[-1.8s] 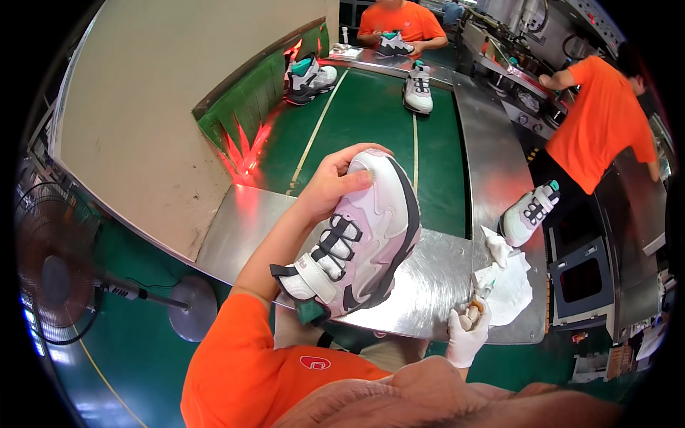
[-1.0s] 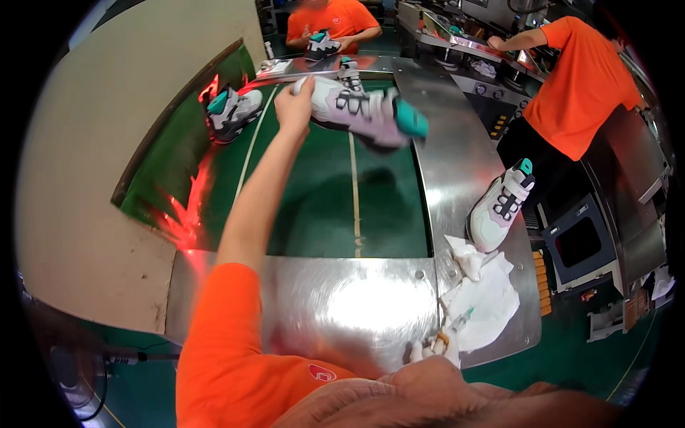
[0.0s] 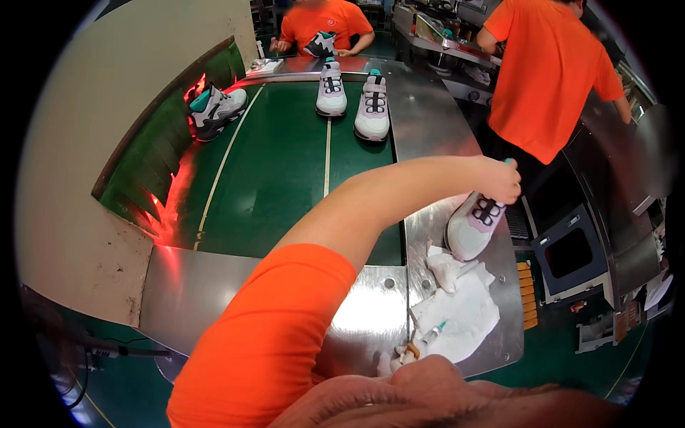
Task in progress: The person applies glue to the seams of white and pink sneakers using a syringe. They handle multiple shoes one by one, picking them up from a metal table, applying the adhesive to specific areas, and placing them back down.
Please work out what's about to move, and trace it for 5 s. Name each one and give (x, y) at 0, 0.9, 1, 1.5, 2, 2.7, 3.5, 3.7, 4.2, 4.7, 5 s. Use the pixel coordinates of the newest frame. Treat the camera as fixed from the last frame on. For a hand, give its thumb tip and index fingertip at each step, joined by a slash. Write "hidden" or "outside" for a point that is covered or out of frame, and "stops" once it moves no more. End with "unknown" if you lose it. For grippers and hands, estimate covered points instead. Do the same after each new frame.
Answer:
white and pink sneaker: (477, 219) (264, 368) (271, 372) (266, 353) (255, 351) (254, 347) (260, 358) (258, 357) (258, 356) (258, 355) (261, 350)
glue syringe with green tip: (425, 341) (426, 343) (429, 351) (445, 352) (353, 390) (327, 380) (357, 384) (360, 389) (357, 398) (349, 405) (346, 397)
left hand: (501, 194)/(507, 192) (215, 371)/(231, 363) (225, 379)/(235, 370) (218, 359)/(221, 353) (231, 384)/(233, 383) (233, 381)/(233, 379) (227, 387)/(232, 383) (227, 388)/(230, 383) (227, 387)/(231, 382) (226, 388)/(233, 381) (228, 380)/(232, 369)
right hand: (389, 354)/(416, 340) (406, 352)/(427, 333) (408, 362)/(426, 342) (426, 365)/(440, 344) outside/(371, 394) (367, 426)/(346, 380) outside/(373, 388) outside/(373, 393) outside/(370, 401) outside/(360, 406) outside/(345, 411)

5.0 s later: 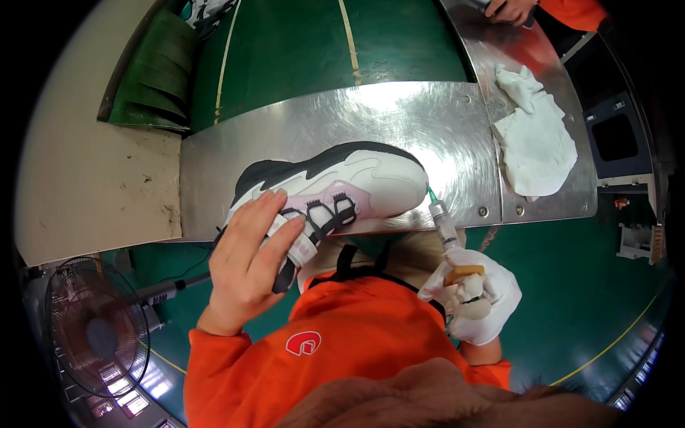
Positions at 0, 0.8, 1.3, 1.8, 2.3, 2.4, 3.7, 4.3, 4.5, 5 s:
white and pink sneaker: (326, 196) (351, 152) (357, 146) (337, 174) (320, 156) (319, 153) (334, 148) (465, 242) (487, 268) (485, 253)
glue syringe with green tip: (446, 230) (421, 211) (418, 208) (496, 170) (369, 85) (373, 91) (462, 129) hidden hidden hidden
left hand: (291, 244)/(295, 220) (283, 192)/(299, 132) (392, 142)/(392, 118) (394, 132)/(408, 74) (259, 91)/(270, 64) (255, 91)/(269, 69) (258, 88)/(270, 77) (549, 175)/(537, 88) (574, 204)/(565, 120) (570, 197)/(569, 120)
right hand: (428, 332)/(447, 251) (399, 292)/(411, 238) (399, 289)/(413, 233) (533, 319)/(504, 214) (447, 144)/(402, 96) (445, 138)/(407, 101) (548, 179)/(495, 136) unknown

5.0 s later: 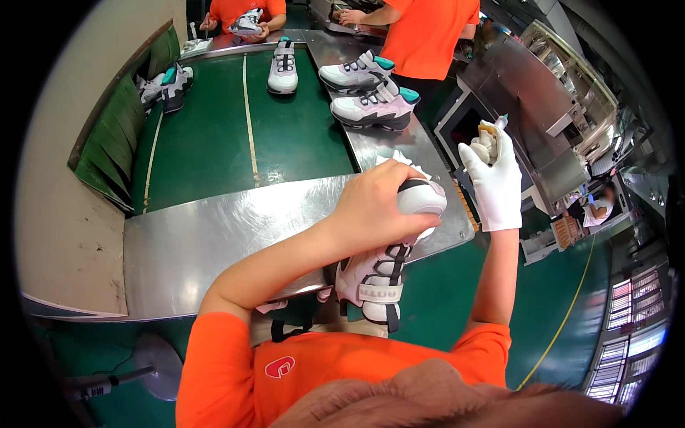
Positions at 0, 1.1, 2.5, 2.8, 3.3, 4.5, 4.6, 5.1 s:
white and pink sneaker: (383, 257) (243, 137) (260, 82) stops
white and pink sneaker: (355, 73) (355, 73) (364, 82) (376, 103) (292, 160) (281, 255) (278, 256) (262, 250)
white and pink sneaker: (374, 108) (374, 108) (374, 108) (396, 139) stops
glue syringe with green tip: (492, 133) (429, 218) (441, 220) (437, 220) (430, 219) (399, 254) (388, 251) (325, 229)
left hand: (429, 222)/(419, 182) (207, 103)/(205, 110) (367, 99)/(356, 89) (379, 123)/(372, 105) (291, 190)/(269, 160) (248, 285)/(258, 268) (252, 295)/(262, 281) (254, 287)/(263, 279)
right hand: (464, 148)/(483, 130) (401, 234)/(423, 218) (407, 243)/(427, 226) (409, 241)/(429, 225) (398, 235)/(420, 221) (420, 266)/(406, 253) (425, 270)/(398, 253) (399, 230)/(361, 229)

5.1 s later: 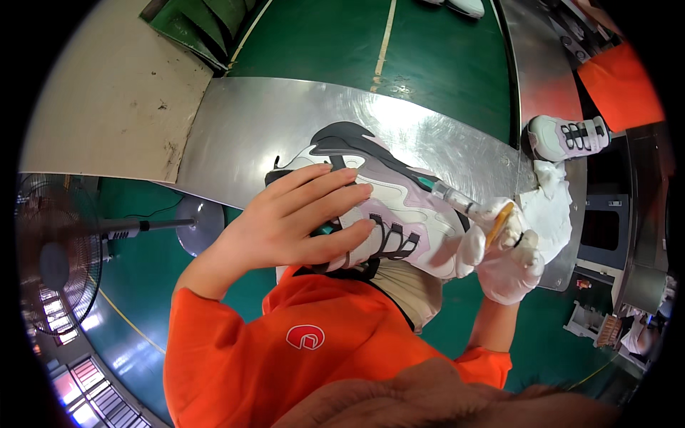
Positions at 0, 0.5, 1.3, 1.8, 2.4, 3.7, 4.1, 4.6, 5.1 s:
white and pink sneaker: (380, 203) (366, 200) (372, 200) (385, 205) (379, 218) (381, 222) (397, 206) (383, 184) (426, 196)
glue syringe with green tip: (462, 202) (446, 194) (463, 210) (491, 232) (491, 254) (484, 288) (468, 273) (447, 262) (440, 258)
left hand: (338, 225)/(355, 224) (340, 221)/(364, 223) (338, 224)/(359, 226) (339, 226)/(352, 220) (341, 249)/(352, 232) (341, 263)/(356, 248) (342, 238)/(378, 199) (345, 209)/(382, 148) (462, 200)/(464, 169)
right hand: (540, 267)/(501, 230) (514, 250)/(471, 208) (530, 257)/(486, 216) (544, 279)/(507, 245) (530, 304)/(497, 264) (493, 350)/(479, 301) (430, 335)/(458, 289) (403, 319)/(435, 284) (397, 310)/(428, 278)

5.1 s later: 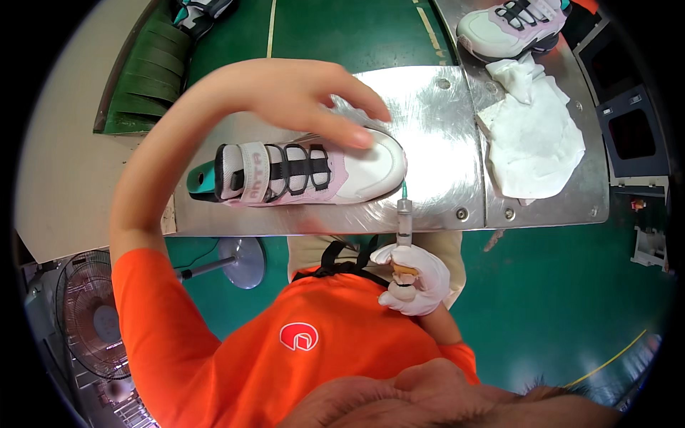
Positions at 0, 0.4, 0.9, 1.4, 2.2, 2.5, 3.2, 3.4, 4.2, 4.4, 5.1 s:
white and pink sneaker: (305, 169) (276, 191) (245, 192) (266, 166) (269, 115) outside outside stops
white and pink sneaker: hidden hidden hidden hidden outside outside outside outside (200, 189) (265, 171) (262, 195)
glue syringe with green tip: (405, 228) (419, 235) (242, 109) (331, 99) (514, 175) (519, 173) (534, 179) (513, 164) (468, 141) (503, 160) (361, 172)
left hand: (362, 153)/(381, 117) (380, 183)/(396, 153) (205, 109)/(230, 72) (221, 101)/(247, 75) (225, 148)/(247, 150) (244, 24)/(259, 28) (507, 2)/outside outside (263, 188)/(241, 153) (272, 165)/(260, 100) (251, 233)/(249, 228)
right hand: (370, 298)/(390, 255) (403, 316)/(408, 268) (298, 219)/(292, 103) (398, 136)/(374, 97) (470, 196)/(501, 181) (463, 195)/(499, 178) (499, 191)/(527, 177) (507, 170)/(533, 153) (448, 158)/(476, 136) (472, 170)/(504, 148) (455, 245)/(417, 200)

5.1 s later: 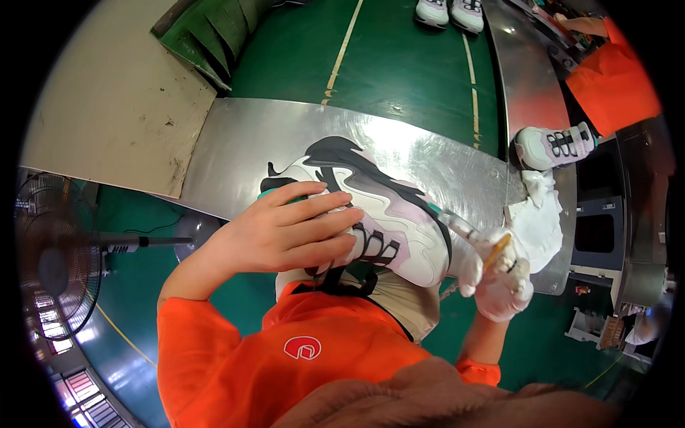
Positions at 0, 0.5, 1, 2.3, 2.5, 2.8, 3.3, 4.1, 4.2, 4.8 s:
white and pink sneaker: (364, 212) (355, 209) (357, 211) (373, 230) (375, 231) (373, 236) (370, 239) (402, 217) (400, 211) (421, 208)
glue syringe with green tip: (462, 228) (427, 202) (441, 213) (477, 261) (476, 264) (474, 273) (473, 289) (449, 275) (444, 272) (423, 270)
left hand: (326, 241)/(339, 238) (333, 240)/(343, 238) (334, 243)/(343, 239) (320, 251)/(341, 242) (327, 266)/(341, 253) (330, 273)/(337, 264) (329, 274)/(339, 268) (341, 242)/(373, 195) (338, 232)/(375, 177) (412, 217)/(431, 159)
right hand: (518, 286)/(493, 257) (489, 252)/(453, 218) (498, 252)/(459, 222) (521, 302)/(488, 269) (516, 307)/(487, 274) (508, 319)/(486, 311) (499, 340)/(476, 304) (415, 330)/(442, 292) (407, 326)/(437, 291) (386, 320)/(415, 286)

